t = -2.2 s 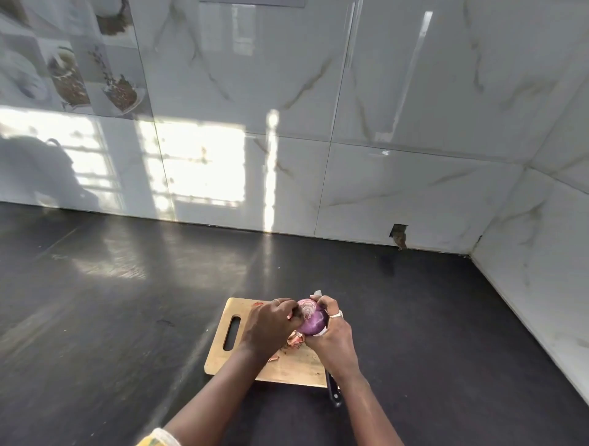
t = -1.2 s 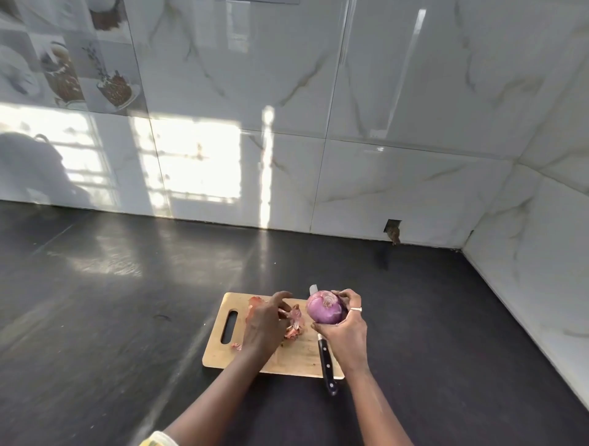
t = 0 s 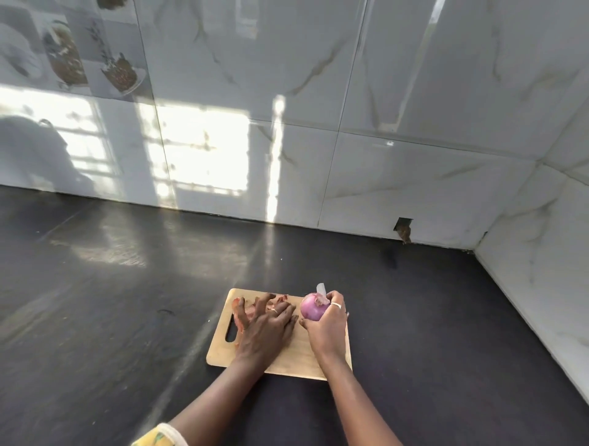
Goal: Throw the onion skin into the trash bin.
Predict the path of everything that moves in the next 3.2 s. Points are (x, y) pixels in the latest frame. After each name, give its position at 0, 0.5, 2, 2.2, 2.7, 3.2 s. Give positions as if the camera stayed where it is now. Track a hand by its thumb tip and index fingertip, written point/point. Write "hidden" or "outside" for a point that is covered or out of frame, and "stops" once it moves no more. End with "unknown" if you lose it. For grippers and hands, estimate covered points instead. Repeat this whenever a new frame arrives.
bunch of onion skins: (267, 309) (268, 319) (247, 330) (247, 329) (249, 302) (244, 314)
left hand: (291, 323)/(291, 323) (248, 285)/(253, 292) (228, 285)/(240, 283) (208, 282)/(226, 281) (231, 285)/(234, 277) (235, 285)/(244, 300)
right hand: (303, 320)/(323, 296) (300, 323)/(322, 296) (238, 371)/(251, 299) (231, 359)/(240, 302) (244, 316)/(264, 285) (243, 320)/(245, 298)

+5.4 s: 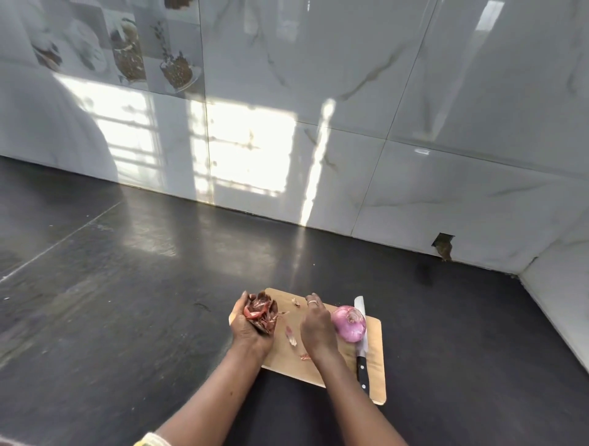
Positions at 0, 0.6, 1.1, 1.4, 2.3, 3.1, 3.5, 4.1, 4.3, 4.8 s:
bunch of onion skins: (260, 311) (251, 315) (245, 317) (240, 316) (236, 318) (247, 314) (245, 316) (248, 317) stops
left hand: (249, 292)/(254, 298) (237, 295)/(245, 300) (231, 298)/(239, 302) (225, 297)/(232, 302) (221, 298)/(228, 305) (232, 297)/(240, 302) (228, 300)/(238, 304) (231, 301)/(241, 304) (235, 301)/(244, 305) (235, 302)/(246, 307)
right hand: (313, 311)/(311, 295) (303, 314)/(301, 307) (291, 329)/(285, 320) (269, 315)/(274, 313) (272, 319)/(272, 318) (314, 322)/(306, 317) (278, 341)/(273, 326) (311, 339)/(312, 325) (321, 353)/(318, 345) (320, 332)/(311, 322)

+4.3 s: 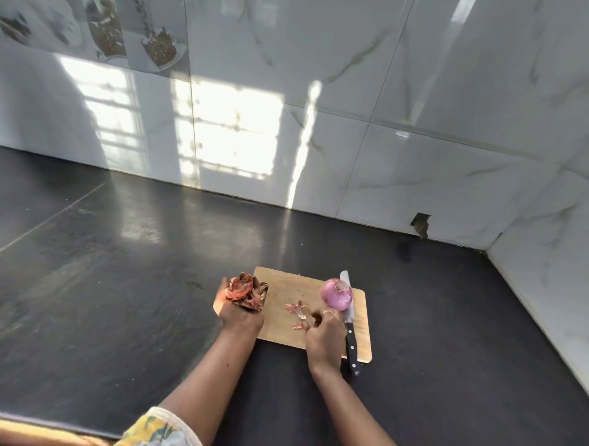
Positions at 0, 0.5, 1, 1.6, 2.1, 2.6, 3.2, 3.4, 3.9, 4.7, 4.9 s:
bunch of onion skins: (246, 291) (246, 293) (249, 291) (260, 288) (274, 292) (270, 286) (258, 285) (258, 287) (258, 288) (400, 340) (480, 405)
left hand: (229, 277)/(239, 280) (229, 278)/(241, 280) (232, 277)/(246, 278) (245, 271)/(256, 273) (262, 274)/(275, 272) (256, 272)/(267, 268) (241, 272)/(255, 268) (241, 274)/(255, 270) (243, 274)/(258, 270) (394, 317)/(411, 318) (480, 381)/(489, 381)
right hand: (312, 323)/(309, 316) (311, 303)/(302, 295) (297, 310)/(289, 314) (296, 286)/(299, 279) (296, 292)/(281, 275) (305, 282)/(307, 275) (299, 310)/(291, 301) (288, 317)/(286, 321) (307, 300)/(304, 297) (428, 328)/(412, 325) (514, 400)/(485, 381)

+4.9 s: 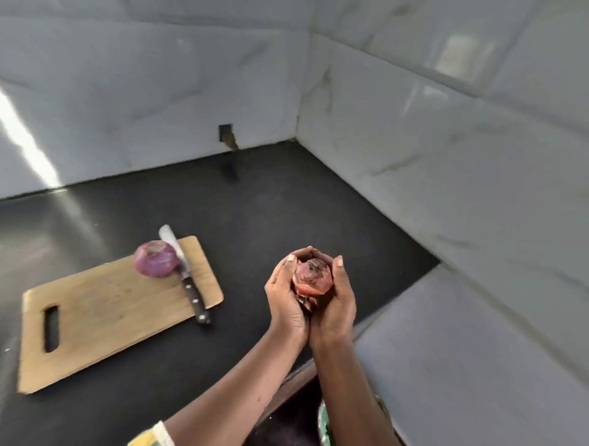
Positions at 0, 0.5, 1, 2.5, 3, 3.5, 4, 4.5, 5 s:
red onion: (156, 259) (156, 259) (156, 259) (156, 259) (156, 259) (163, 257) (154, 259) (133, 278) (131, 277)
bunch of onion skins: (312, 279) (410, 401) (380, 432) hidden hidden hidden hidden hidden hidden
black-handled kitchen knife: (185, 274) (185, 274) (185, 274) (185, 274) (185, 274) (191, 275) (192, 273) (186, 285) (188, 286)
left hand: (304, 261)/(314, 254) (403, 370)/(416, 383) (375, 422)/(381, 432) (398, 397)/(413, 408) unknown
right hand: (329, 259)/(310, 257) (416, 399)/(419, 386) (389, 443)/(377, 429) (413, 409)/(401, 402) unknown

